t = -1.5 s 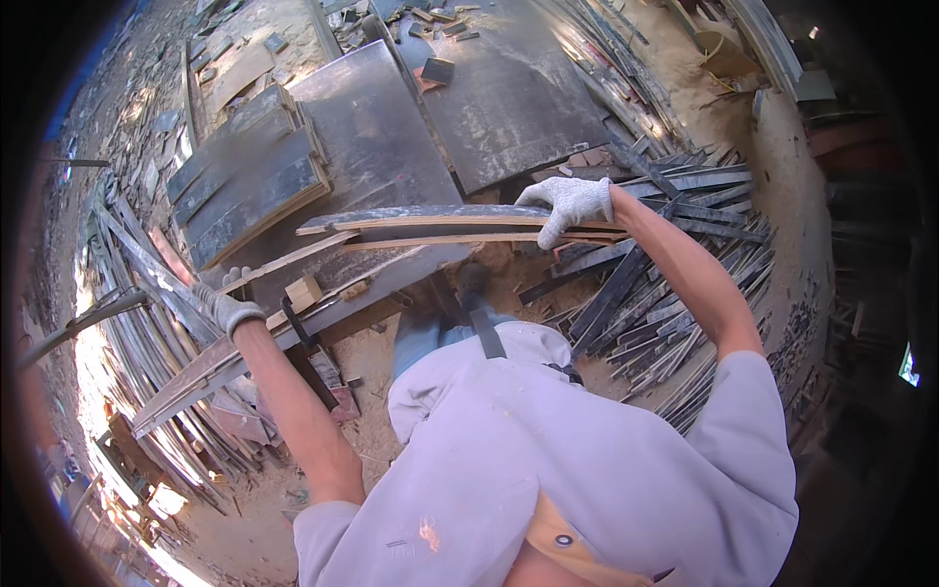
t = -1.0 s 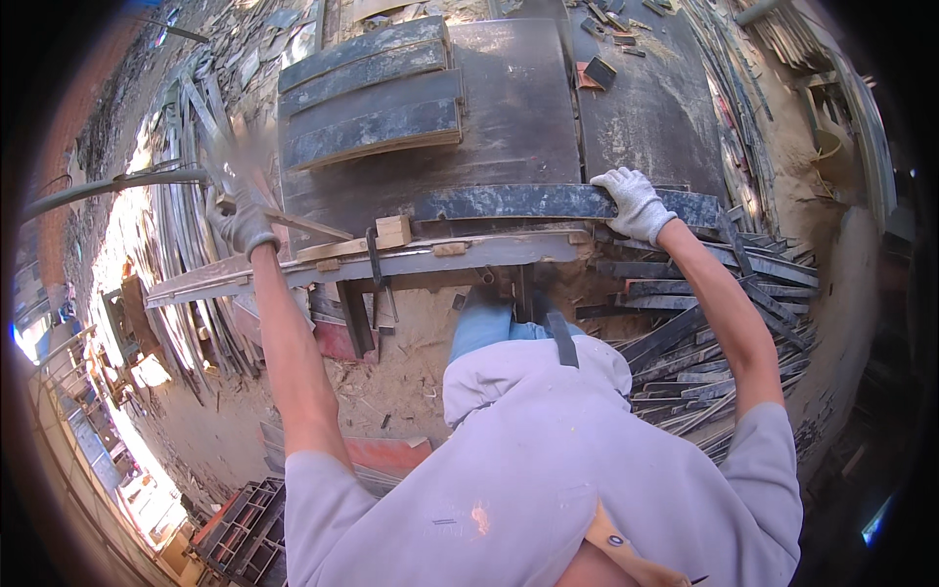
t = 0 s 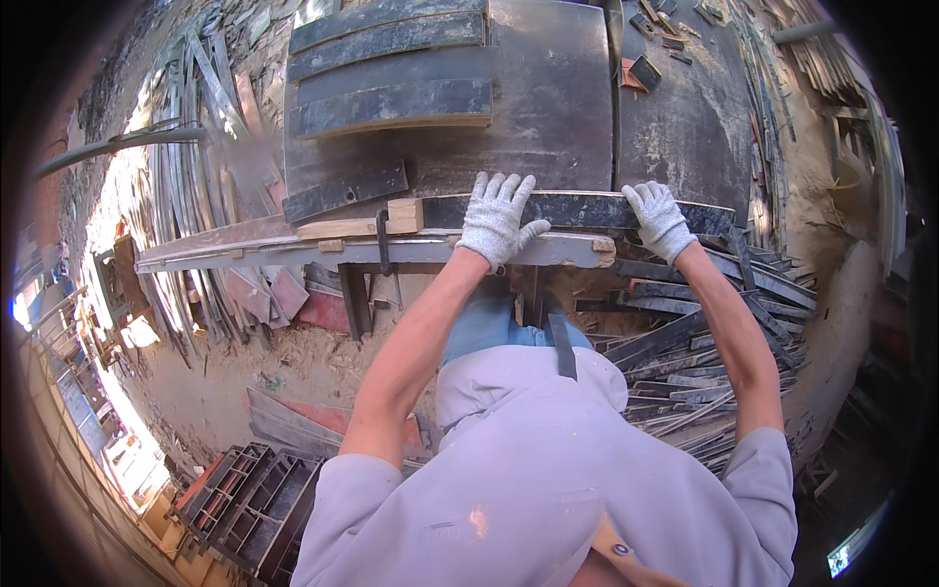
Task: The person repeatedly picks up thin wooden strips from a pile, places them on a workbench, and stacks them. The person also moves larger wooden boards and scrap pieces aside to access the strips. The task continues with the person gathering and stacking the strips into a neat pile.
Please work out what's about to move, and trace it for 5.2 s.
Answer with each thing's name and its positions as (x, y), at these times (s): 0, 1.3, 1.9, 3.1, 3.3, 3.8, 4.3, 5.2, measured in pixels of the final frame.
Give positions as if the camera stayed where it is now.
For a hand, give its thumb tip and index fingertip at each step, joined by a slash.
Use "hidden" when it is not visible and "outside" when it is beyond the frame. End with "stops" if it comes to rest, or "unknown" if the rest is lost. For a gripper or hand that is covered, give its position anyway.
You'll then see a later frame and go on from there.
dark paint-speckled plywood strips: (572, 210) (583, 215) (581, 192) (557, 200) (547, 200) (546, 189) (521, 192) (590, 220)
sliding saw table with fence: (469, 132) (493, 118) (483, 86) (484, 94) (491, 88) (488, 77) (466, 77) (546, 81)
left hand: (543, 228)/(529, 178) (512, 204)/(512, 189) (513, 182)/(508, 171) (514, 193)/(505, 181) (508, 188)/(504, 177) (499, 180)/(501, 168) (499, 166)/(495, 156) (562, 215)/(552, 197)
right hand: (643, 215)/(627, 189) (656, 236)/(659, 195) (689, 215)/(691, 177) (621, 207)/(616, 181) (544, 198)/(541, 167) (524, 188)/(517, 167) (536, 213)/(534, 203) (822, 229)/(810, 223)

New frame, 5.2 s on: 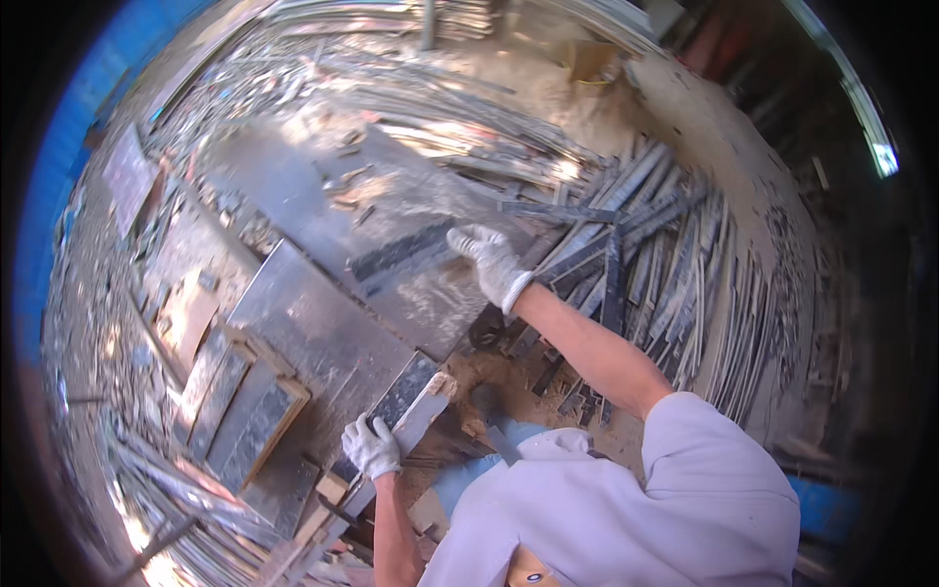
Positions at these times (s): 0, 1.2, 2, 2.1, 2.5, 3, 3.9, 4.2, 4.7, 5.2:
dark paint-speckled plywood strips: (393, 404) (331, 444) (374, 418) (375, 413) (388, 383) (417, 352) (403, 349) (376, 375) (386, 374) (386, 374)
cut dark plywood plank: hidden (282, 422) (253, 438) stops
sliding saw table with fence: (308, 360) (301, 384) (301, 384) (301, 384) (301, 384) (301, 384) (294, 374) (284, 365) stops
left hand: (376, 422)/(365, 418) (323, 447)/(275, 448) (347, 462)/(325, 452) (348, 462)/(330, 451) (359, 442)/(337, 427) (416, 425)/(366, 395) (400, 414)/(361, 386) (395, 412)/(356, 383) (408, 415)/(350, 384) (405, 416)/(358, 382)
right hand: (447, 236)/(445, 241) (342, 345)/(346, 349) (410, 371)/(410, 352) (411, 370)/(410, 355) (433, 332)/(426, 319) (462, 295)/(458, 280) (453, 299)/(428, 283) (465, 307)/(447, 284) (422, 345)/(397, 329) (428, 346)/(404, 330)

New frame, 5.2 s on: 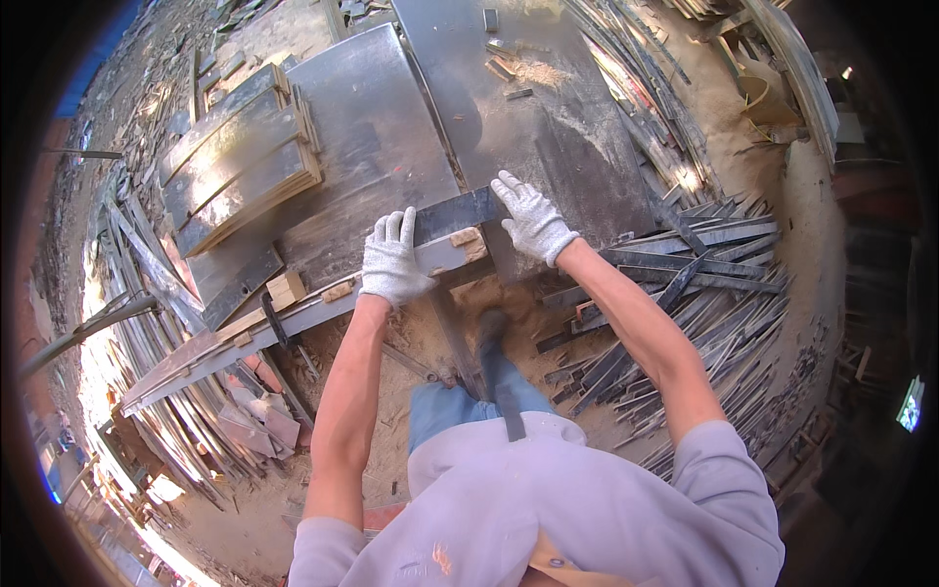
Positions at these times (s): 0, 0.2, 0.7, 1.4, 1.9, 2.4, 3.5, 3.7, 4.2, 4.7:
short dark plywood strip: (242, 288) (242, 288) (242, 288) (238, 273) (236, 264) (245, 250) (441, 192) (443, 191) (442, 195) (405, 200)
dark paint-speckled plywood strips: (448, 214) (443, 208) (404, 146) (505, 321) hidden hidden hidden hidden hidden hidden
sliding saw table with fence: (337, 161) (335, 154) (315, 110) (336, 178) (336, 178) (336, 178) (336, 178) (329, 168) (319, 156) (305, 148)
left hand: (432, 274)/(410, 205) (428, 267)/(406, 198) (407, 204)/(384, 135) (470, 316)/(479, 282) (248, 283)/(231, 261) (260, 261)/(261, 245) (408, 262)/(393, 207) (407, 259)/(392, 202) (406, 252)/(388, 196) (398, 238)/(379, 183)
right hand: (508, 218)/(497, 185) (539, 248)/(536, 220) (575, 332)/(583, 307) (521, 344)/(538, 319) (719, 369)/(712, 364) (498, 228)/(505, 212) (508, 189)/(525, 173) (506, 202)/(501, 161) (503, 185)/(490, 157) (513, 202)/(519, 202)

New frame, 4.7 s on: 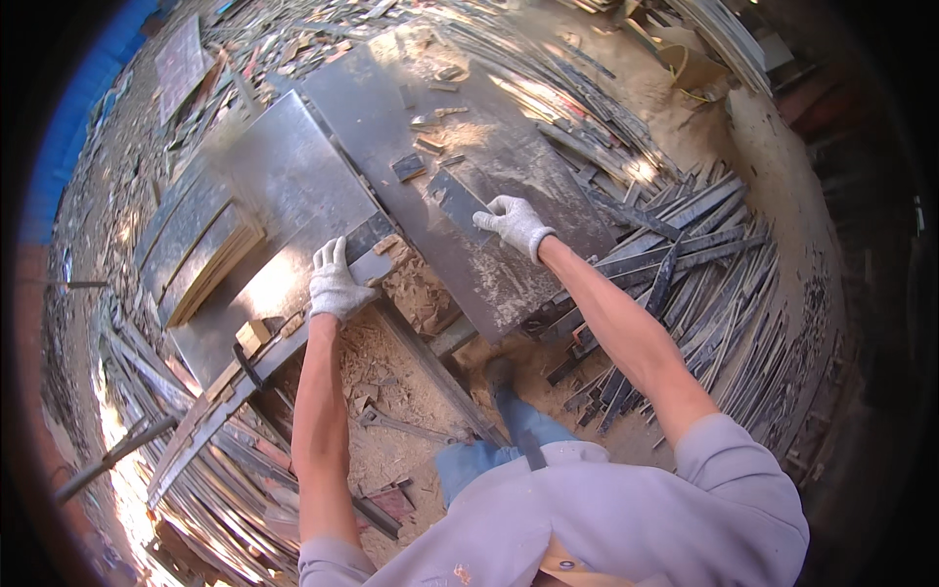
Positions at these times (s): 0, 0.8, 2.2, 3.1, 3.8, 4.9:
short dark plywood strip: (367, 238) (522, 356) hidden hidden hidden hidden
bundle of long plywood strips: hidden hidden (626, 320) (626, 320) (626, 320) (589, 342)
sliding saw table with fence: (271, 220) (335, 308) stops
left hand: (377, 289)/(345, 236) (454, 340)/(459, 316) (385, 360)/(360, 329) (643, 409)/(644, 389) (669, 376)/(657, 365) (609, 380)/(593, 370)
right hand: (481, 219)/(488, 218) (696, 360)/(706, 318) (609, 519)/(624, 516) (670, 384)/(672, 387) (682, 322)/(698, 331) (595, 410)/(605, 414)

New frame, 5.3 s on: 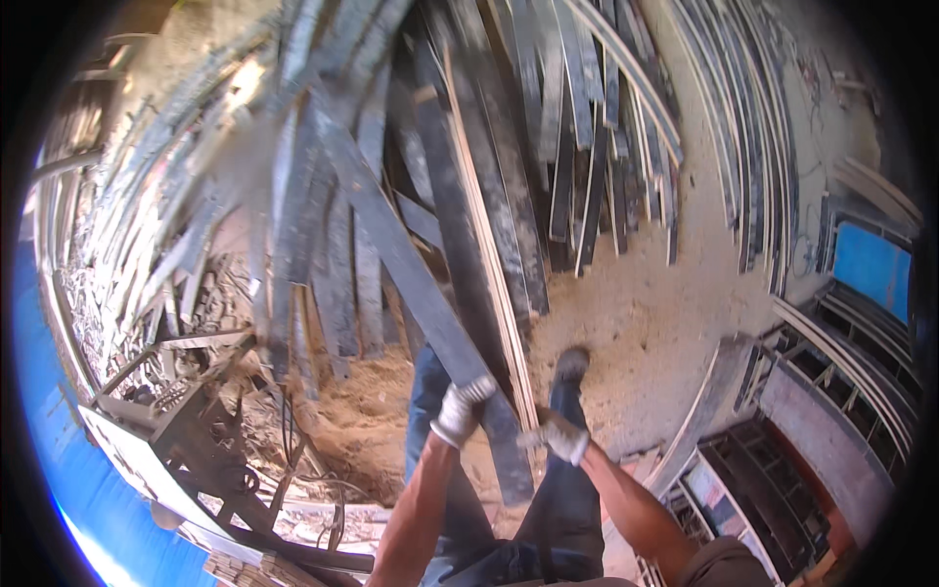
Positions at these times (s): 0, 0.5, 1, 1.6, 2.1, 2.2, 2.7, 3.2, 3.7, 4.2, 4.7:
bundle of long plywood strips: (462, 286) (528, 319) (606, 420) outside (303, 575) (315, 568) (307, 535) (301, 527) (308, 514) (302, 505) (300, 499)
left hand: (490, 382)/(487, 373) (561, 409)/(529, 383) (629, 458)/(635, 451) outside outside outside outside/(288, 577) (260, 570)/(264, 559) (319, 580)/(304, 584) (313, 576)/(302, 580) (308, 573)/(303, 577)
right hand: (517, 441)/(509, 414) (579, 455)/(565, 449) (647, 537)/(640, 521) outside outside outside outside/(262, 582) (232, 550)/(224, 550) (229, 487)/(190, 491) (192, 443)/(181, 440) (187, 430)/(190, 400)

